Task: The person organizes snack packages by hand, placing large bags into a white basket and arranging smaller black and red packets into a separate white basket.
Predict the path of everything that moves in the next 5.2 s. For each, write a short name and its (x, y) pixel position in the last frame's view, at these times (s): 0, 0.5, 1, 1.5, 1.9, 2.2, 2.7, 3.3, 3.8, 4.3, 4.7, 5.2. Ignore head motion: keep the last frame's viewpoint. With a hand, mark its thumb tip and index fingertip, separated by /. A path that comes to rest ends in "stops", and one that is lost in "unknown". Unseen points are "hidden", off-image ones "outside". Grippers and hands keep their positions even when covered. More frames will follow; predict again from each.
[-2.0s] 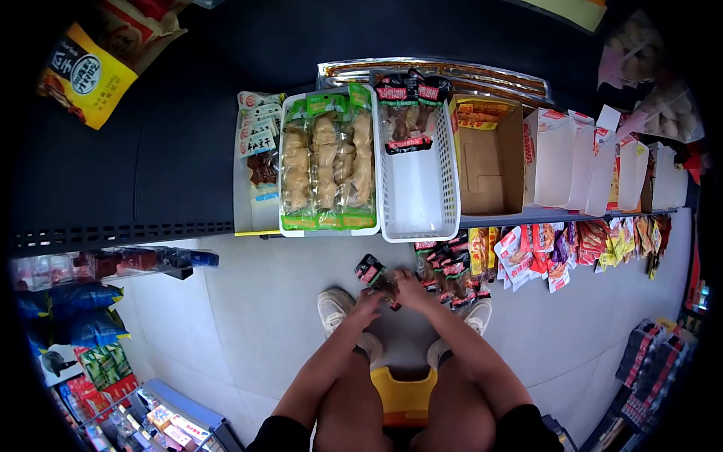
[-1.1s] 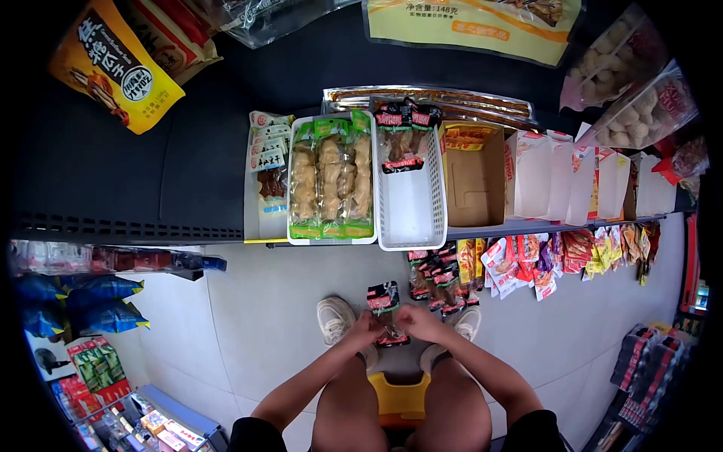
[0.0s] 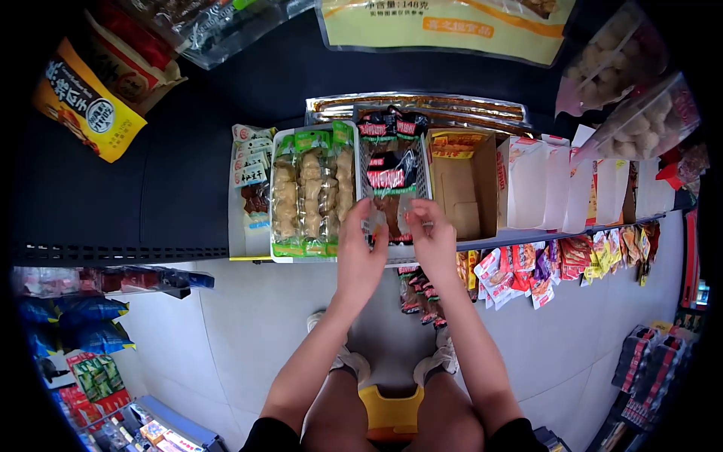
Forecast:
black and red snack packet: (391, 198) (386, 171) (383, 166) (380, 164) stops
black and red snack packet: hidden hidden hidden hidden hidden hidden (445, 305) (439, 305) (433, 311) (440, 311) (438, 287) (407, 214)
left hand: (383, 225)/(365, 198) (392, 194)/(366, 171) (397, 190)/(373, 173) (386, 183)/(378, 175) (384, 180)/(378, 173) (395, 200)/(381, 181) (436, 306)/(427, 301) (435, 308)/(419, 294) (428, 310)/(420, 301) (427, 304)/(424, 296) (417, 285)/(416, 277) (386, 213)/(381, 202)
right hand: (412, 213)/(413, 200) (405, 181)/(405, 169) (402, 171)/(401, 162) (397, 172)/(400, 161) (401, 178)/(402, 155) (426, 210)/(425, 186) (472, 306)/(475, 303) (447, 308)/(454, 294) (449, 307)/(449, 302) (456, 312)/(457, 308) (457, 290)/(459, 286) (431, 218)/(431, 212)

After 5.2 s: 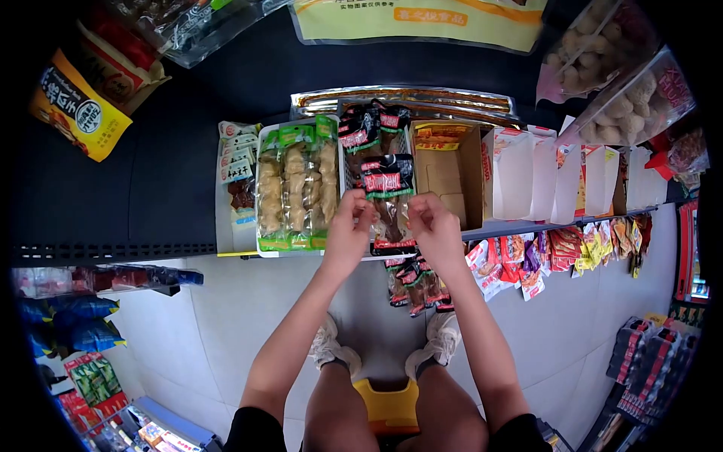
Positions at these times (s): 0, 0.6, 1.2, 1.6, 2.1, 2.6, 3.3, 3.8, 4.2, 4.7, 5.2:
black and red snack packet: (390, 206) (385, 168) (384, 158) (384, 156) (386, 155) (385, 155) (385, 154) (384, 173) stops
black and red snack packet: hidden hidden hidden hidden hidden hidden hidden (425, 297) (415, 291) stops
left hand: (369, 206)/(364, 194) (368, 175)/(363, 157) (374, 166)/(363, 145) (378, 177)/(375, 159) (386, 191)/(385, 173) (379, 180)/(383, 174) (390, 177)/(389, 169) (421, 284)/(424, 276) (411, 295)/(400, 282) (412, 289)/(403, 280) (409, 285)/(401, 277)
right hand: (414, 209)/(414, 203) (403, 177)/(404, 166) (393, 175)/(405, 154) (388, 173)/(393, 155) (392, 181)/(391, 164) (390, 194)/(386, 179) (387, 198)/(384, 186) (468, 258)/(464, 256) (423, 297)/(423, 288) (422, 299)/(424, 279) (416, 302)/(417, 281)

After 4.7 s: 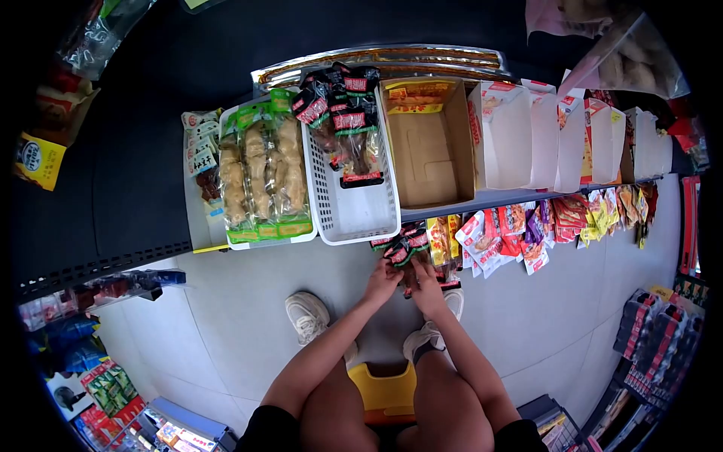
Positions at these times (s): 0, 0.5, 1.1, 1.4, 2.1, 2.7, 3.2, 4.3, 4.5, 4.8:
black and red snack packet: (404, 271) (400, 273) (402, 285) (395, 300) (362, 224) (344, 142) (340, 152) stops
left hand: (403, 269)/(392, 258) (399, 264)/(390, 255) (395, 274)/(391, 269) (391, 286)/(388, 281) (344, 209)/(341, 192) (322, 132)/(316, 124) (331, 153)/(307, 133) (362, 182)/(353, 172) (366, 181)/(353, 174) (364, 178)/(345, 168)
right hand: (413, 279)/(415, 257) (407, 283)/(407, 260) (401, 286)/(416, 264) (400, 302)/(407, 295) (376, 244)/(381, 228) (347, 146)/(362, 142) (352, 160)/(355, 150) (356, 124)/(356, 108) (355, 110)/(347, 98) (360, 98)/(352, 83)

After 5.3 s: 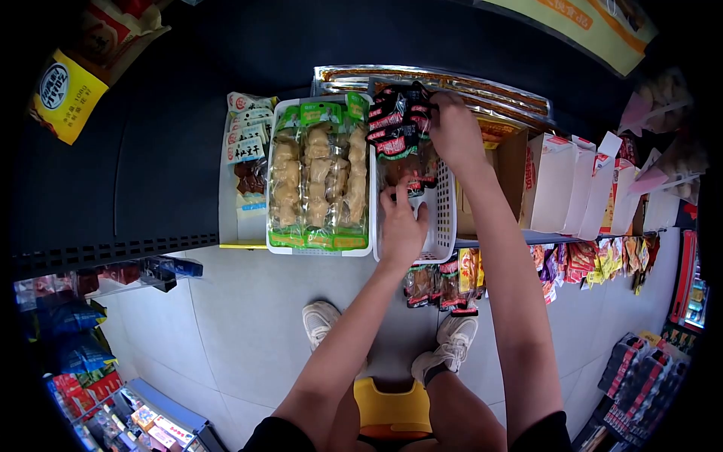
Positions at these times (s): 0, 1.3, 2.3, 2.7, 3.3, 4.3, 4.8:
black and red snack packet: (401, 162) (401, 163) (401, 190) stops
black and red snack packet: (420, 284) (420, 284) (420, 284) (420, 284) (418, 284) (410, 303) (422, 336)
left hand: (421, 204)/(406, 174) (420, 207)/(405, 195) (445, 298)/(443, 294) (413, 281)/(395, 267) (414, 274)/(407, 269) (400, 295)/(399, 288) (411, 322)/(416, 310)
right hand: (437, 109)/(433, 95) (403, 175)/(393, 166) (460, 302)/(456, 294) (431, 287)/(438, 267) (424, 293)/(430, 266) (420, 301)/(420, 290) (444, 333)/(434, 320)

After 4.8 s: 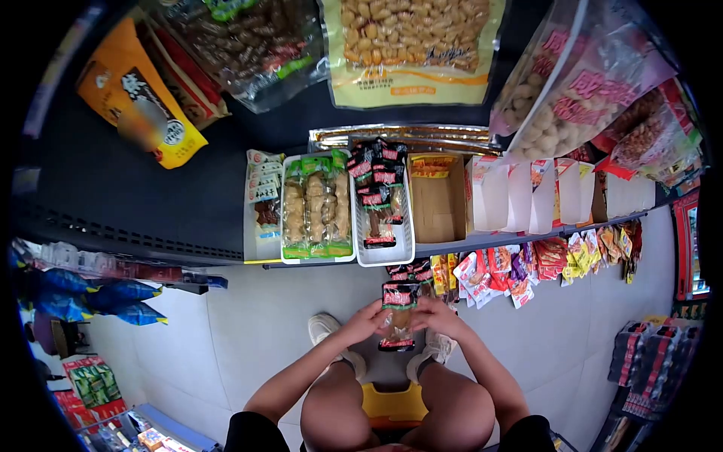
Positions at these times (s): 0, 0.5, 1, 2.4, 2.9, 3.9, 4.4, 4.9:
black and red snack packet: (377, 216) hidden hidden (368, 204) (367, 206) (368, 195) stops
black and red snack packet: (398, 316) (392, 211) (390, 208) (385, 213) (384, 215) (385, 206) (381, 195) (380, 192)
left hand: (388, 307)/(393, 300) (380, 195)/(380, 196) (378, 202)/(380, 202) (383, 228)/(374, 214) (380, 227)/(375, 216) (378, 210)/(374, 205) (387, 229)/(384, 210) (387, 226)/(386, 210)
right hand: (416, 316)/(408, 306) (411, 201)/(410, 203) (408, 204)/(406, 202) (380, 187)/(374, 177) (371, 190)/(375, 185) (395, 182)/(390, 173) (393, 169)/(388, 160) (390, 173)/(393, 167)

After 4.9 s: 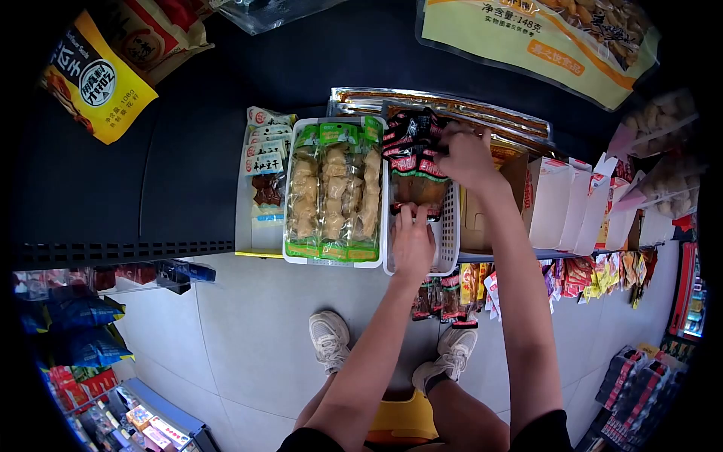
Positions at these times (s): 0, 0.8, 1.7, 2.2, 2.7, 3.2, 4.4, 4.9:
black and red snack packet: (427, 184) (428, 179) (427, 177) (432, 177) (431, 177) (431, 174) (430, 175) (435, 170)
left hand: (424, 225)/(427, 205) (425, 224)/(427, 196) (417, 221)/(411, 193) (423, 220)/(410, 186) (423, 223)/(410, 187) (428, 225)/(410, 186) (425, 224)/(409, 186) (423, 216)/(421, 179)
right hand: (442, 159)/(444, 151) (449, 154)/(452, 131) (441, 173)/(448, 134) (423, 216)/(418, 193) (417, 217)/(416, 192) (417, 218)/(422, 192) (420, 220)/(420, 195) (425, 220)/(428, 193)

